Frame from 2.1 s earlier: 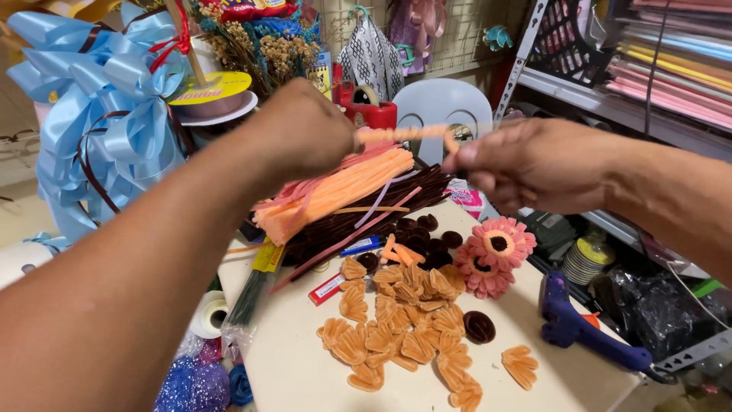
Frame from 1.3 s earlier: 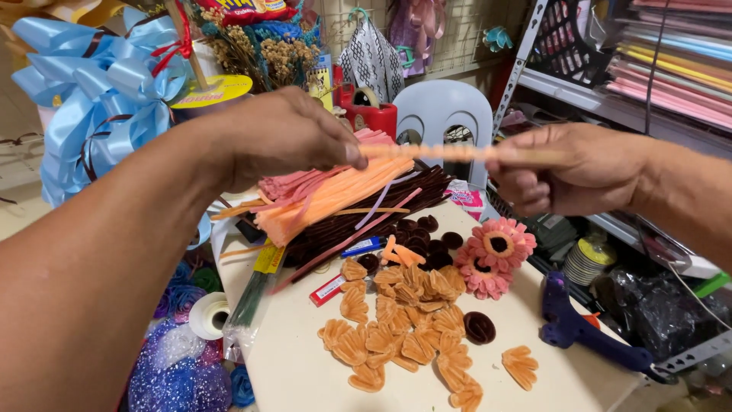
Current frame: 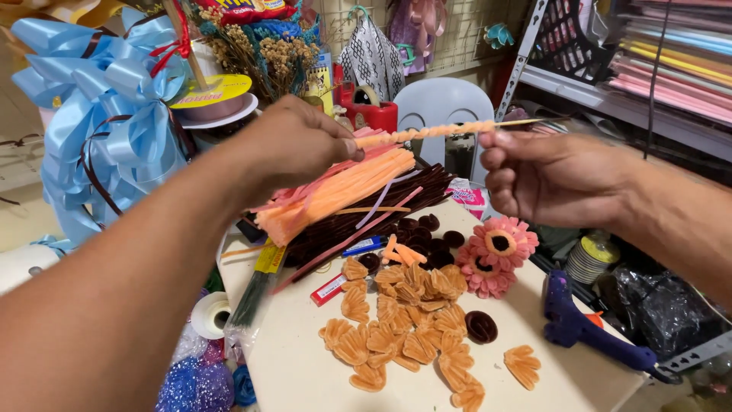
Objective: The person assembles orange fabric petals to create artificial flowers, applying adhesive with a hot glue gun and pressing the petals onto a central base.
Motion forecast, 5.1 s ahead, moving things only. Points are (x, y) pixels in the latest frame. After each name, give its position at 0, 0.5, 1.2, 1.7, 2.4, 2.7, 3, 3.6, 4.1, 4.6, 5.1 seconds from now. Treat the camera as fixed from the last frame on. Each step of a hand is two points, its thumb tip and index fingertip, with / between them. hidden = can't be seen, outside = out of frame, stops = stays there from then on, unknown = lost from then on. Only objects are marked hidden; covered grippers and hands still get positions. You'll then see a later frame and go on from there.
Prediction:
orange pipe cleaner: (426, 133) (419, 190) (427, 180) (439, 182) (437, 167) (431, 181) (440, 204) (444, 187) (448, 199) (446, 199) (460, 197)
thin wooden skewer: (412, 135) (402, 191) (401, 177) (410, 177) (399, 166) (400, 180) (411, 203) (415, 192) (418, 204) (419, 202) (426, 204)
left hand: (356, 153)/(363, 157) (346, 196)/(357, 203) (350, 178)/(356, 189) (362, 171)/(363, 186) (345, 169)/(351, 175) (344, 182)/(349, 191) (366, 202)/(340, 224) (358, 207)/(364, 225) (375, 213)/(331, 221) (364, 212)/(360, 236) (375, 222)/(377, 242)
right hand: (493, 140)/(487, 143) (478, 186)/(485, 204) (502, 198)/(499, 208) (514, 188)/(513, 207) (506, 202)/(517, 199) (512, 198)/(501, 194) (531, 204)/(542, 237) (538, 195)/(517, 179) (540, 189)/(538, 213) (535, 203)/(531, 192) (561, 193)/(539, 179)

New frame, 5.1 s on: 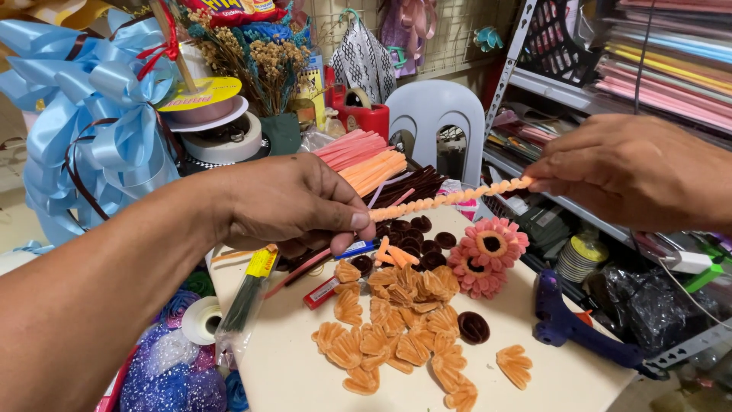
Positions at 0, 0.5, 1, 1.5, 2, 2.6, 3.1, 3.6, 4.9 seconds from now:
orange pipe cleaner: (451, 198) (447, 213) (442, 225) (450, 226) (471, 224) (447, 210) (414, 233) (382, 254) (382, 254)
thin wooden skewer: (417, 205) (416, 219) (365, 223) (313, 226) (326, 206) (412, 212) (381, 198) (322, 229) (330, 250)
blue hot glue gun: (571, 323) (571, 323) (571, 323) (571, 323) (571, 323) (571, 323) (571, 323) (571, 323) (685, 243)
left hand: (366, 223)/(369, 243) (383, 230)/(377, 255) (435, 231)/(424, 260) (428, 234)/(411, 249) (427, 245)/(445, 234) (399, 219)/(394, 229) (324, 198)/(312, 223) (269, 254)/(272, 255) (365, 240)/(365, 255)
right hand: (549, 193)/(527, 179) (521, 214)/(513, 216) (457, 224)/(469, 236) (453, 230)/(496, 253) (483, 227)/(482, 253) (453, 230)/(430, 203) (446, 198)/(450, 210) (425, 236)/(417, 209) (682, 240)/(658, 240)

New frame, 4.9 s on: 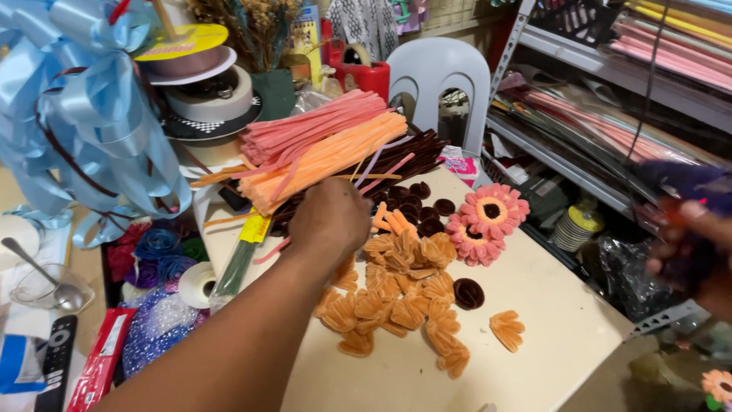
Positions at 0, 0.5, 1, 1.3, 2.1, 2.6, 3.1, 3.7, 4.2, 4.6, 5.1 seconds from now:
orange pipe cleaner: (380, 214) (391, 201) (402, 188) (427, 158) (483, 124) (487, 117) (487, 117) (497, 110) (495, 110) (480, 116) (429, 184)
blue hot glue gun: (692, 206) outside (723, 156) (654, 143) (636, 133) (640, 130) (649, 126) (650, 125) (646, 127) (657, 132) (572, 279)
left hand: (368, 200)/(367, 216) (398, 223)/(391, 220) (396, 206)/(380, 199) (428, 175)/(422, 163) (485, 141)/(478, 141) (486, 137)/(480, 136) (486, 137)/(478, 136) (498, 130)/(486, 128) (497, 130)/(487, 130) (489, 116)/(479, 119) (429, 197)/(425, 184)
right hand: (687, 205)/(662, 205) outside/(726, 165) (723, 153)/(651, 181) (666, 142)/(578, 185) (656, 131)/(601, 207) (658, 129)/(615, 210) (671, 130)/(582, 186) (672, 124)/(625, 207) (667, 127)/(625, 210) (644, 143)/(590, 165) (579, 300)/(587, 272)

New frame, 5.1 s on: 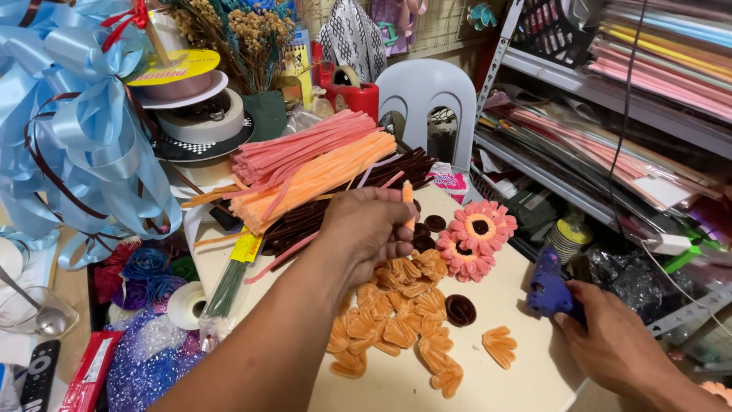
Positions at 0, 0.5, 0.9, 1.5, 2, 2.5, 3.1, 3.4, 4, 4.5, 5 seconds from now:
orange pipe cleaner: (408, 204) (421, 219) (440, 205) (419, 237) (418, 222) (431, 222) (435, 231) (434, 231) (435, 234) stops
blue hot glue gun: (554, 293) (530, 311) stops
left hand: (410, 216)/(406, 203) (423, 214)/(414, 214) (446, 208)/(436, 210) (405, 210)/(410, 220) (411, 212)/(411, 217) (415, 225)/(416, 226) (418, 233)/(421, 235) (420, 240)/(421, 235) (424, 240)/(424, 240) (427, 242)/(427, 244) (422, 245)/(427, 248)
right hand: (561, 314)/(568, 286) (550, 307)/(574, 264) (450, 227)/(445, 236) (430, 255)/(431, 264) (430, 244)/(434, 247) (452, 212)/(451, 208) (444, 227)/(437, 225) (444, 225)/(435, 227) (446, 230)/(435, 232) (443, 235)/(435, 239) (442, 237)/(438, 243)

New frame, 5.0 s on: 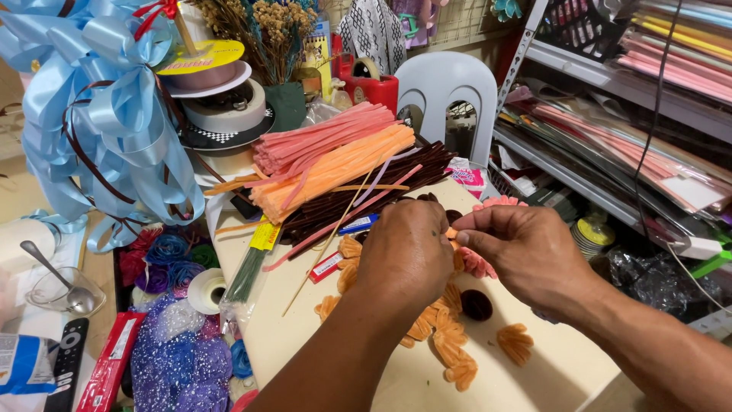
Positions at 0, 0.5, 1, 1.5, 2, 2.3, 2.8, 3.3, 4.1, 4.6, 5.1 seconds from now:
orange pipe cleaner: (451, 235) (452, 237) (453, 233) (451, 232) (451, 234) (449, 216) (451, 211) (449, 217) (435, 238) (282, 260) (276, 286)
left hand: (438, 241)/(442, 244) (437, 246)/(444, 252) (445, 241)/(444, 247) (445, 236)/(444, 247) (445, 238)/(445, 252) (436, 220)/(439, 226) (433, 215)/(442, 225) (438, 220)/(437, 246) (420, 237)/(429, 254) (273, 256)/(272, 262) (245, 295)/(239, 289)
right hand: (458, 233)/(453, 240) (459, 233)/(453, 236) (456, 232)/(453, 234) (455, 231)/(451, 233) (454, 233)/(451, 237) (459, 223)/(455, 200) (457, 214)/(456, 210) (448, 219)/(447, 220) (439, 238)/(434, 239) (508, 260)/(496, 257) (573, 265)/(559, 258)

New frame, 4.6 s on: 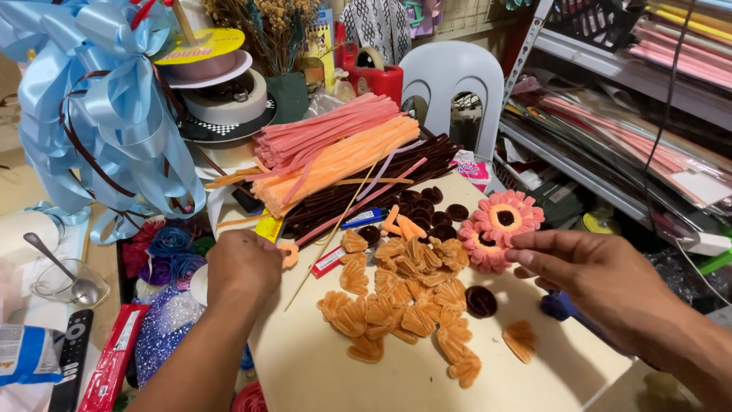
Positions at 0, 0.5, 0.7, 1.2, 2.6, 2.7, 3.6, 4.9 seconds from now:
orange pipe cleaner: (287, 254) (281, 279) (281, 279) (280, 280) (507, 159) (507, 162) (485, 179) hidden
left hand: (278, 249)/(277, 256) (250, 288)/(245, 283) (226, 249)/(212, 251) (271, 275)/(246, 285) (481, 163)/(495, 167) (481, 170)/(495, 178) (471, 188)/(465, 211) (298, 249)/(309, 257)
right hand: (517, 257)/(505, 253) (583, 262)/(568, 255) (618, 279)/(613, 266) (624, 289)/(620, 277) (528, 155)/(522, 142) (517, 160)/(517, 146) (490, 182)/(488, 179) (625, 311)/(629, 313)

